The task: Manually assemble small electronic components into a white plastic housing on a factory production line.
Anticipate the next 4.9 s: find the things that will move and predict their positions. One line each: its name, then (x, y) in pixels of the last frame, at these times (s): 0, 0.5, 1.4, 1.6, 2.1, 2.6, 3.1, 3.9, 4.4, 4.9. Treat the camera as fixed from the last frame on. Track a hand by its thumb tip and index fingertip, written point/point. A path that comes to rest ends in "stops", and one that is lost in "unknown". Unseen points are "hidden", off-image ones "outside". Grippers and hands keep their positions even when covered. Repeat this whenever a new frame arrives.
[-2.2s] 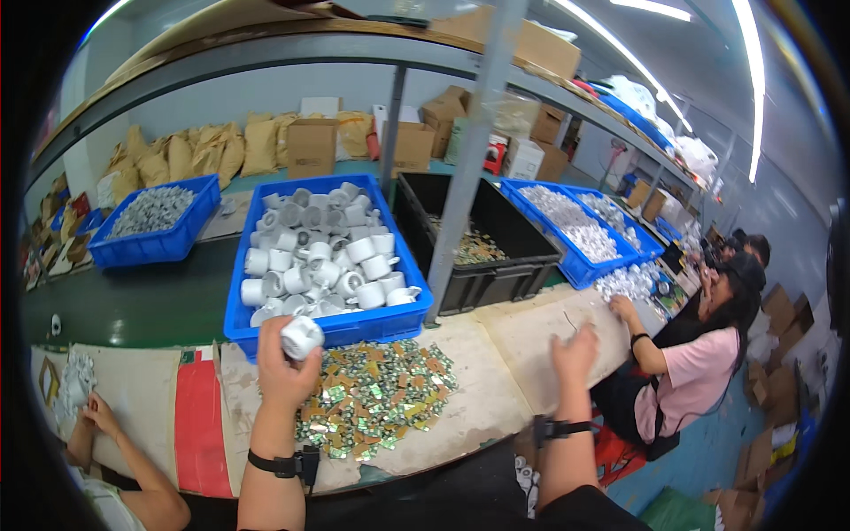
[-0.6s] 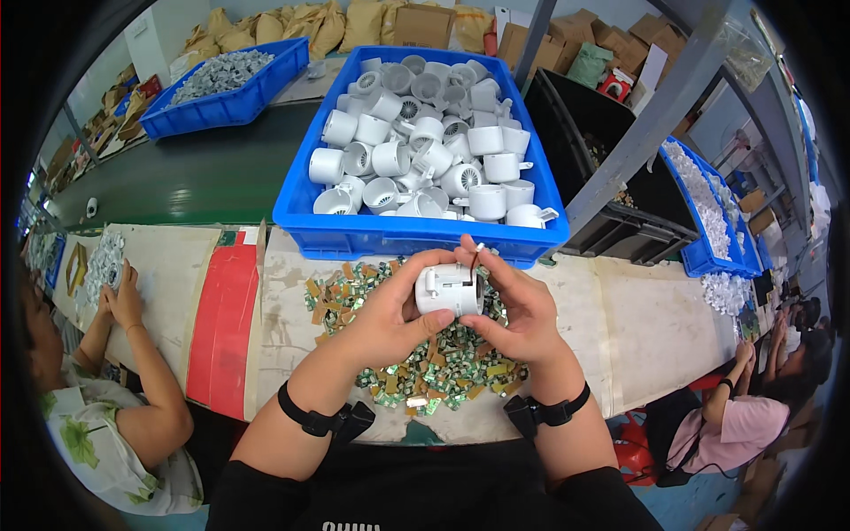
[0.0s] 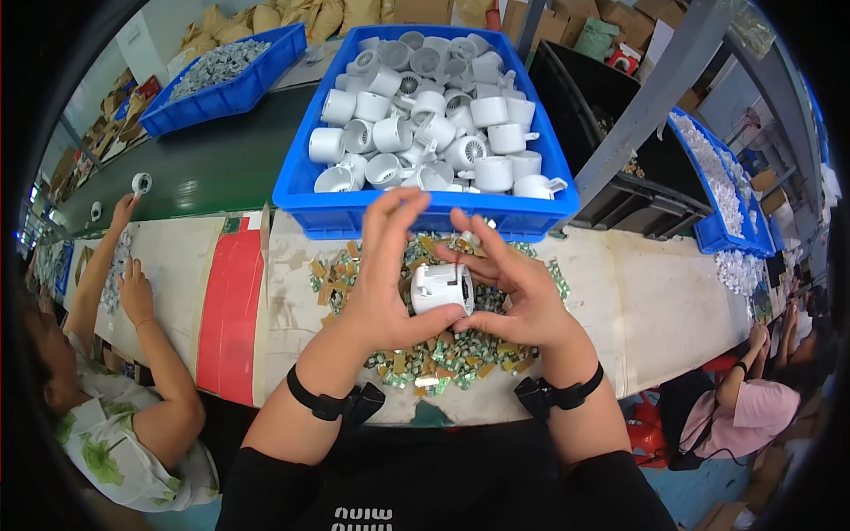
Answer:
white plastic housing: (440, 289) (433, 315) (423, 300) (421, 296) (423, 296) (419, 294) (426, 304) (425, 314) (277, 280) (204, 260)
small green circuit board: hidden (486, 245) (468, 264) (469, 261) (467, 263) (468, 263) (478, 279) (482, 278) hidden hidden
left hand: (460, 298)/(437, 205) (444, 265)/(465, 261) (452, 279)/(453, 273) (450, 277)/(450, 271) (450, 276)/(450, 269) (450, 272)/(449, 266) (457, 290)/(457, 285) (454, 283)/(450, 281) (255, 258)/(236, 230) (262, 250)/(257, 224)
right hand: (460, 321)/(471, 218) (488, 265)/(490, 214) (477, 264)/(471, 267) (480, 260)/(473, 268) (477, 259)/(475, 269) (469, 272)/(471, 278) (473, 288)/(489, 293) (484, 286)/(485, 284) (533, 206)/(516, 217) (527, 207)/(513, 216)

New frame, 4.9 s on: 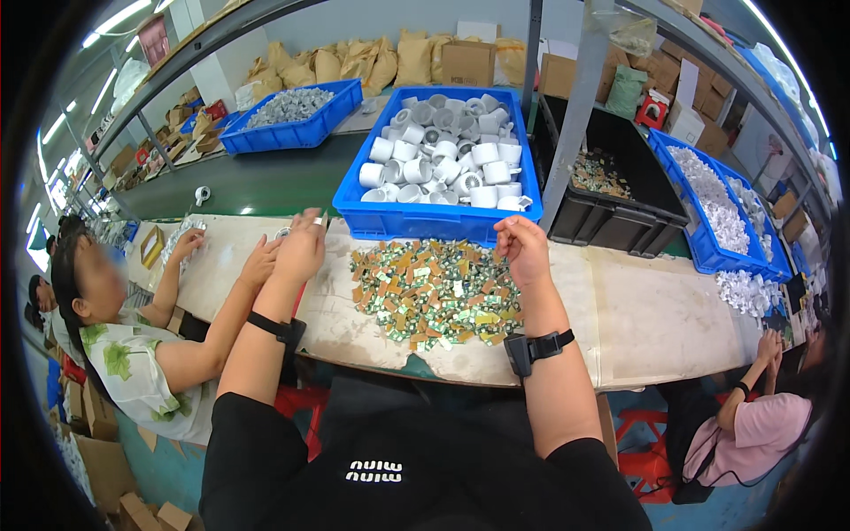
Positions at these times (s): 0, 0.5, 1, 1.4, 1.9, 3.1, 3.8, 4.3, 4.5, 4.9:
white plastic housing: hidden hidden hidden (392, 188) (401, 221) (409, 216) (411, 205) (412, 209) (417, 213) (440, 218)
white motor insert with wires: hidden hidden hidden hidden hidden hidden (638, 286) (638, 286) (638, 286) (664, 295)
left hand: (326, 239)/(326, 221) (408, 189)/(395, 192) (407, 193)/(386, 202) (404, 195)/(399, 193) (410, 219)/(401, 206) (389, 204)/(410, 191) (426, 219)/(407, 186) (422, 221)/(410, 188) (429, 227)/(411, 189) (443, 233)/(434, 198)
right hand: (510, 220)/(501, 227) (506, 226)/(499, 233) (496, 226)/(491, 236) (514, 229)/(504, 235) (520, 232)/(517, 238) (494, 236)/(487, 234) (495, 237)/(492, 236) (539, 250)/(542, 239) (628, 308)/(650, 295) (667, 289)/(693, 286)

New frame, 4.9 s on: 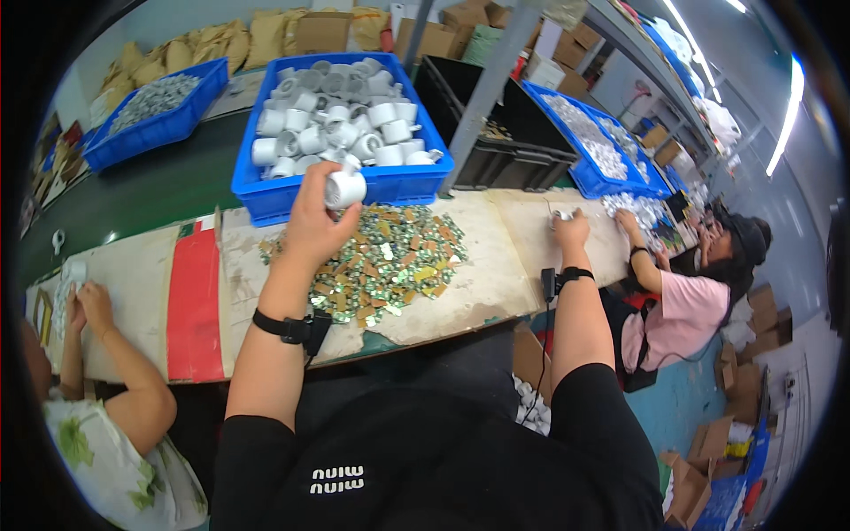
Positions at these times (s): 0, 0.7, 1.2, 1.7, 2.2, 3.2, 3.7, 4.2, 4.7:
white plastic housing: (344, 189) (352, 202) (372, 203) (373, 208) (372, 208) (366, 226) (364, 228) (351, 216) (349, 217)
white motor insert with wires: (564, 216) (379, 184) (394, 183) (391, 190) (390, 190) hidden hidden hidden hidden
small green circuit board: hidden hidden hidden hidden (384, 198) (392, 190) (390, 195) (376, 205) (372, 210)
left hand: (349, 205)/(335, 169) (378, 228)/(348, 179) (383, 238)/(361, 191) (388, 236)/(365, 194) (386, 228)/(366, 193) (342, 208)/(357, 208) (352, 202)/(364, 211) (364, 213)/(363, 213) (359, 218)/(357, 214)
right hand: (552, 212)/(574, 206) (389, 185)/(374, 175) (388, 197)/(377, 190) (384, 200)/(379, 190) (384, 201)/(383, 188) (392, 204)/(390, 182) (387, 197)/(384, 185) (380, 207)/(373, 207) (382, 206)/(374, 208)

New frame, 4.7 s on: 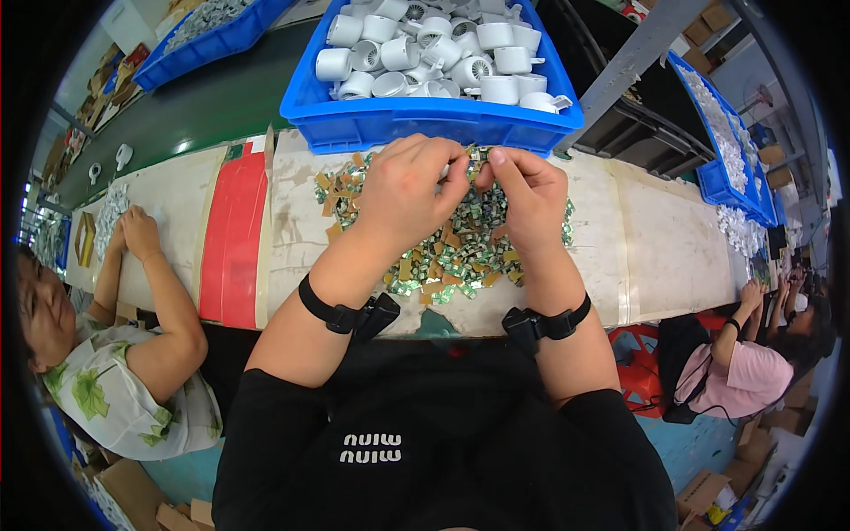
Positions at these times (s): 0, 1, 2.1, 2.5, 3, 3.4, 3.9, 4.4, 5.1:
white plastic housing: (439, 178) (430, 178) (288, 156) (200, 220) (191, 213) (184, 207) (184, 207) hidden hidden
white plastic housing: hidden hidden hidden hidden hidden hidden hidden (464, 122) (488, 143)
white motor insert with wires: hidden hidden (705, 263) (705, 263) (705, 263) (705, 263) (686, 228) (496, 124) (514, 138)
small green circuit board: (478, 157) (472, 162) (312, 128) hidden hidden hidden hidden hidden hidden
left hand: (459, 163)/(456, 158) (457, 166)/(452, 162) (310, 151)/(300, 139) (268, 202)/(248, 181) (210, 196)/(200, 175) (306, 97)/(307, 81) (418, 69)/(414, 61) (440, 96)/(458, 98) (484, 157)/(488, 115)
right hand: (493, 154)/(481, 154) (482, 168)/(480, 177) (468, 164)/(466, 166) (446, 175)/(448, 180) (462, 167)/(462, 170) (674, 200)/(684, 199) (658, 211)/(678, 195) (486, 151)/(497, 106) (501, 182)/(508, 121)

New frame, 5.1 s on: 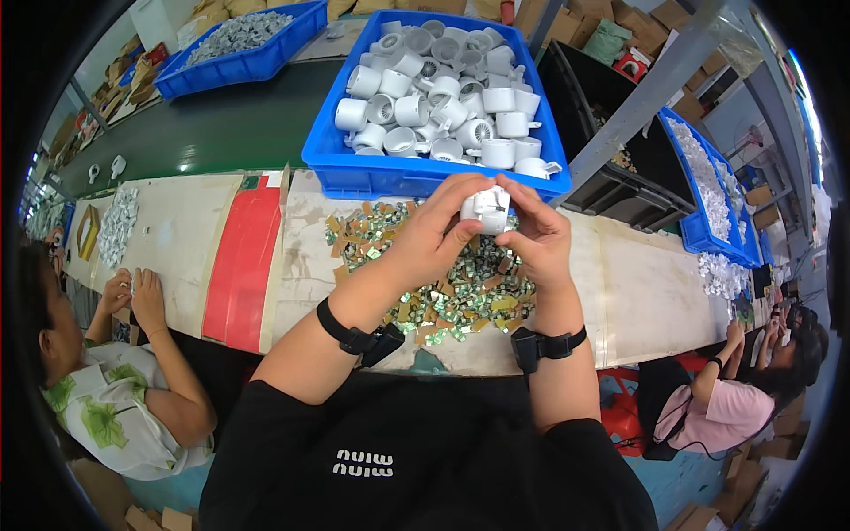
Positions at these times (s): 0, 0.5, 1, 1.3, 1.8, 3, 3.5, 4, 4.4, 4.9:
white plastic housing: (485, 211) (453, 247) (440, 228) (443, 235) hidden (436, 231) (300, 227) (224, 228) stops
white plastic housing: hidden hidden hidden hidden (353, 115) (353, 115) (353, 115) (353, 115) (390, 129) (449, 156)
left hand: (480, 218)/(486, 180) (432, 195)/(462, 204) (425, 169)/(441, 174) (445, 183)/(451, 179) (468, 221)/(473, 214) (452, 218)/(451, 215) (291, 233)/(276, 216) (300, 164)/(284, 146) (344, 123)/(355, 106) (440, 166)/(431, 125)
right hand: (493, 239)/(503, 185) (481, 240)/(485, 188) (472, 252)/(479, 242) (488, 231)/(492, 224) (491, 226)/(495, 224) (472, 226)/(474, 211) (455, 236)/(460, 228) (464, 227)/(464, 222) (460, 226)/(462, 223) (461, 219)/(463, 218)

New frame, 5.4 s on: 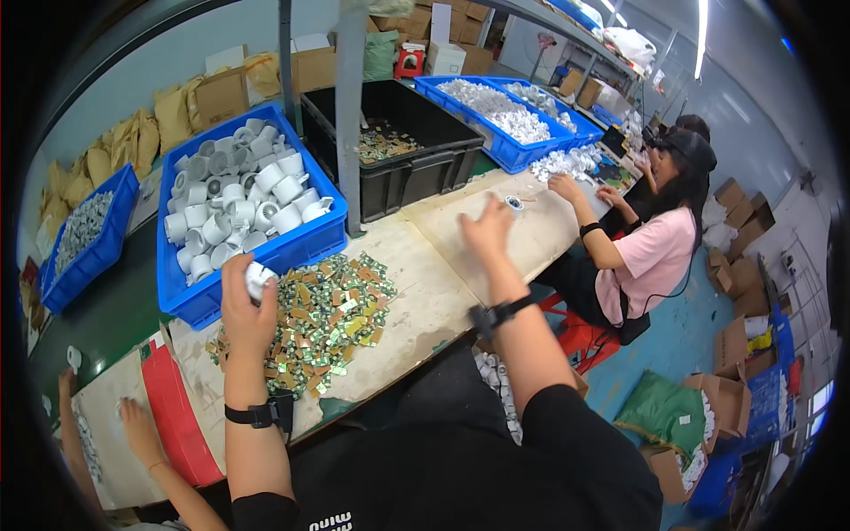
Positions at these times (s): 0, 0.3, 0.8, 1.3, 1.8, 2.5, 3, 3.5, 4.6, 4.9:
white plastic housing: (259, 280) (262, 286) (288, 284) (288, 281) (286, 300) (277, 315) (280, 314) hidden (277, 313) (276, 314)
white motor insert with wires: (513, 206) (510, 202) (293, 273) (292, 272) (284, 292) hidden hidden hidden hidden hidden
small green circuit board: hidden hidden hidden hidden hidden hidden (311, 269) (300, 284) stops
left hand: (265, 285)/(250, 261) (271, 285)/(256, 261) (283, 276)/(288, 256) (302, 291)/(288, 262) (296, 291)/(277, 262) (248, 278)/(261, 269) (292, 291)/(292, 288) (292, 296)/(291, 293) stops
right hand: (458, 215)/(483, 196) (493, 204)/(514, 198) (326, 270)/(303, 250) (311, 284)/(296, 251) (306, 299)/(291, 251) (314, 300)/(316, 299) (311, 273)/(307, 250) (308, 285)/(306, 280) (306, 283)/(307, 290) (309, 285)/(307, 290)

